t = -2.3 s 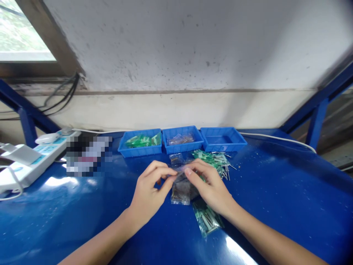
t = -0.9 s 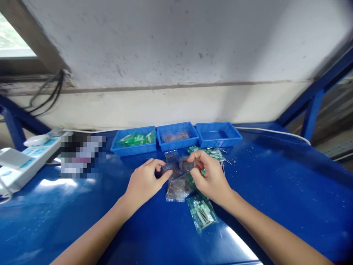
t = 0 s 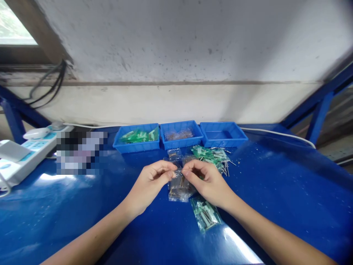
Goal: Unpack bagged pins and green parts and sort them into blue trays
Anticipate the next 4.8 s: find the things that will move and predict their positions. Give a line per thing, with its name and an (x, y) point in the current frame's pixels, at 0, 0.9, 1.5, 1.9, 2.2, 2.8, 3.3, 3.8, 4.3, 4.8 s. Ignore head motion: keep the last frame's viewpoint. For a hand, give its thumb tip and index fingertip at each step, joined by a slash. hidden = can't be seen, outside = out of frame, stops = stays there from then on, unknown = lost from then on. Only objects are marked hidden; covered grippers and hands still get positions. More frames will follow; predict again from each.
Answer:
clear bag of copper pins: (179, 179) (180, 174) (180, 178) (179, 179) (180, 178) (182, 177) (183, 178) (180, 168) (180, 174) (176, 170)
left hand: (175, 174)/(177, 171) (179, 175)/(180, 176) (178, 179)/(179, 184) (177, 176)/(178, 175) (180, 179)/(181, 177) (177, 178)/(179, 176) (168, 174)/(178, 177) (173, 172)/(174, 171) (177, 180)/(180, 179) (170, 169)/(171, 168)
right hand: (183, 172)/(184, 178) (182, 173)/(182, 169) (183, 182)/(184, 186) (182, 178)/(182, 177) (181, 181)/(182, 182) (187, 177)/(181, 174) (181, 173)/(181, 164) (190, 176)/(181, 171) (182, 173)/(178, 176) (189, 179)/(171, 167)

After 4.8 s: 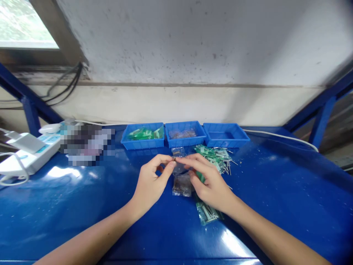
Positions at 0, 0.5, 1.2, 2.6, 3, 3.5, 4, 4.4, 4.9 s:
clear bag of copper pins: (180, 165) (182, 164) (158, 132) (183, 134) stops
green bag of pins: (220, 158) (220, 158) hidden (214, 158) (211, 156) (188, 164) (192, 171) stops
left hand: (174, 163)/(175, 163) (178, 177)/(186, 174) (151, 135)/(150, 131) (182, 171)/(186, 173) (185, 173)/(188, 174) (182, 165)/(181, 173) (187, 176)/(189, 173) (183, 173)/(186, 171) (183, 175)/(187, 173)
right hand: (192, 173)/(176, 161) (189, 164)/(184, 168) (205, 156)/(196, 152) (202, 159)/(205, 157) (212, 153)/(210, 160) (202, 170)/(195, 164) (199, 164)/(197, 166) (198, 167)/(196, 169) (199, 169)/(193, 170)

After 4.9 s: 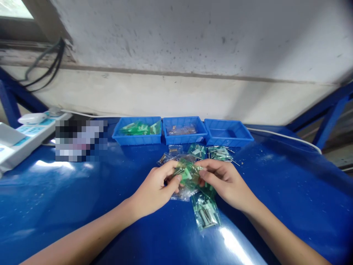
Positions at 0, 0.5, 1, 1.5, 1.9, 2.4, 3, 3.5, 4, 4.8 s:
green bag of pins: (188, 172) (187, 172) (182, 163) (193, 168) (185, 172) (191, 166) (127, 121) (141, 129) (138, 130) (138, 130)
green bag of pins: (219, 152) (219, 152) (219, 152) (219, 152) (219, 152) (219, 152) (219, 152) (220, 154) (200, 161) (190, 170)
left hand: (180, 177)/(184, 175) (180, 174)/(183, 174) (177, 164)/(178, 170) (173, 174)/(186, 174) (178, 166)/(180, 171) (183, 179)/(187, 174) (126, 123)/(119, 114) (160, 132)/(157, 124) (183, 166)/(198, 177) (179, 179)/(192, 180)
right hand: (198, 172)/(191, 172) (194, 171)/(192, 173) (192, 184)/(185, 170) (197, 167)/(197, 176) (202, 178)/(184, 174) (198, 169)/(190, 168) (199, 176)/(188, 169) (217, 154)/(218, 148) (209, 169)/(205, 170) (195, 169)/(195, 174)

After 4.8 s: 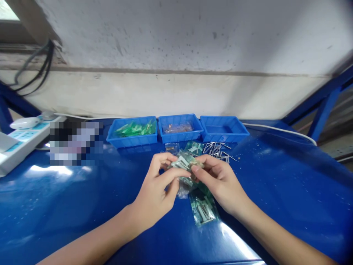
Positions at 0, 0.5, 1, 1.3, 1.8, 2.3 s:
green bag of pins: (186, 166) (184, 165) (188, 165) (184, 167) (186, 165) (179, 161)
left hand: (175, 176)/(189, 177) (175, 163)/(178, 167) (177, 177)/(188, 175) (170, 157)/(180, 168) (175, 172)/(184, 168) (167, 152)/(181, 166)
right hand: (191, 166)/(191, 170) (201, 170)/(188, 168) (194, 164)/(190, 173) (198, 171)/(185, 160) (194, 169)/(189, 170) (194, 172)/(182, 164)

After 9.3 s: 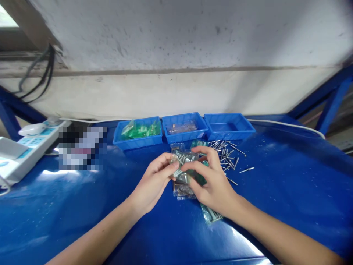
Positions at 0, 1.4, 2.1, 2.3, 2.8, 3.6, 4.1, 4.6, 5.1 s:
green bag of pins: (184, 164) (184, 157) (182, 166) (131, 120) (126, 126) (131, 130) stops
green bag of pins: (199, 145) (199, 145) (199, 145) (199, 145) (199, 145) (199, 145) (200, 147) (187, 159) (190, 162)
left hand: (180, 161)/(180, 163) (172, 161)/(177, 159) (175, 160)/(181, 169) (137, 125)/(133, 122) (123, 121)/(118, 121) (129, 125)/(126, 124) (187, 173)/(191, 177) (182, 166)/(183, 167) (181, 170)/(186, 171)
right hand: (192, 176)/(183, 169) (197, 162)/(193, 166) (194, 177)/(181, 174) (192, 176)/(182, 169) (199, 163)/(192, 162) (215, 143)/(211, 141) (209, 147)/(207, 148) (199, 166)/(196, 170) (201, 164)/(196, 166)

